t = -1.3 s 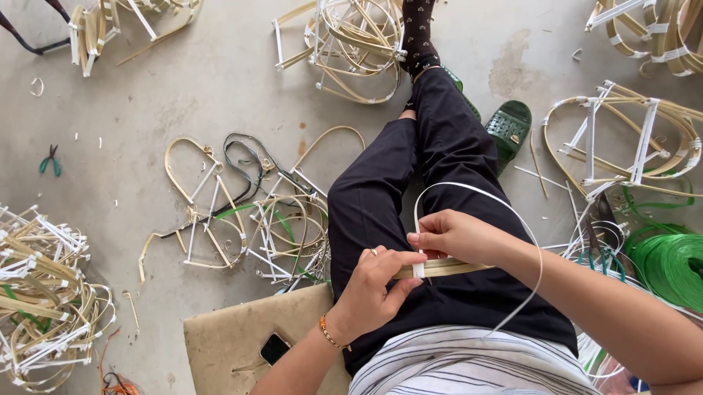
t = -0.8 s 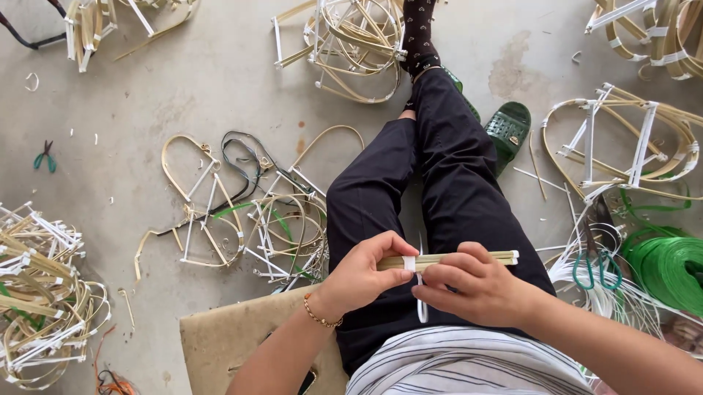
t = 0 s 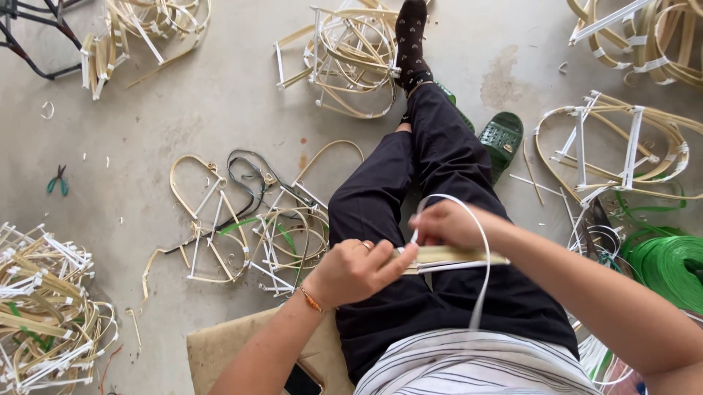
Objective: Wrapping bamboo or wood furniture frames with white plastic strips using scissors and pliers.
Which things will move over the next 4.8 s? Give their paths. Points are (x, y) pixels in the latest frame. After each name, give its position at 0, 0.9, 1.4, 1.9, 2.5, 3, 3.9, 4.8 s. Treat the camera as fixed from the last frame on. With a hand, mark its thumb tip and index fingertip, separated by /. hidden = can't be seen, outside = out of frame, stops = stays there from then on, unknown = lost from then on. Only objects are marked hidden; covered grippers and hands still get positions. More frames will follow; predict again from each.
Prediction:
U-shaped bamboo frame with white crossbar: (450, 259) (367, 192) (414, 209) (425, 208) (425, 208) (494, 223) (456, 196) (359, 186)
white plastic strip: (476, 222) (522, 192) (481, 179) (483, 189) (489, 208) (472, 184) (429, 185) (428, 223)
left hand: (389, 257)/(407, 241) (375, 246)/(383, 241) (400, 253)/(414, 254) (402, 249)/(417, 256) (399, 243)/(418, 244) (396, 237)/(415, 237) (374, 225)/(390, 223) (405, 221)/(413, 215)
right hand: (421, 217)/(425, 232) (642, 167)/(637, 190) (426, 224)/(425, 211) (422, 248)/(419, 236) (423, 250)/(421, 238) (411, 262)/(423, 259) (435, 273)/(445, 272) (453, 272)/(463, 298)

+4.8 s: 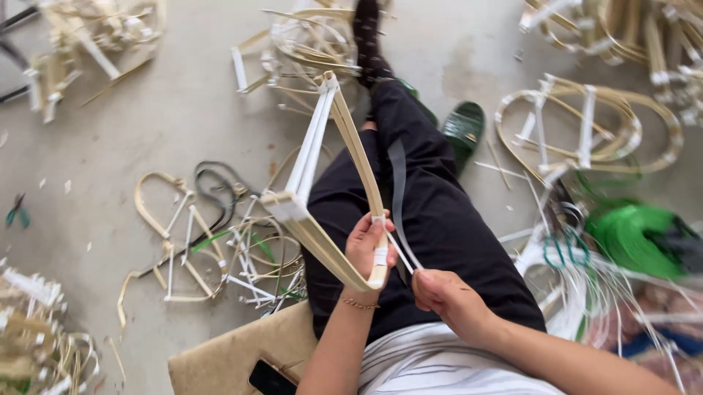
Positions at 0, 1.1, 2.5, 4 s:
U-shaped bamboo frame with white crossbar: (330, 192) (349, 264) (426, 191) (486, 206)
white plastic strip: (400, 225) (480, 242) hidden hidden
large scissors with teal handles: (564, 235) (576, 278) hidden hidden
left hand: (378, 224)/(386, 216) (417, 217)/(421, 215) (408, 237)/(404, 220) (385, 225)/(367, 202)
right hand: (427, 272)/(440, 297) (543, 275)/(540, 252) (491, 207)/(489, 168) (549, 200)/(536, 189)

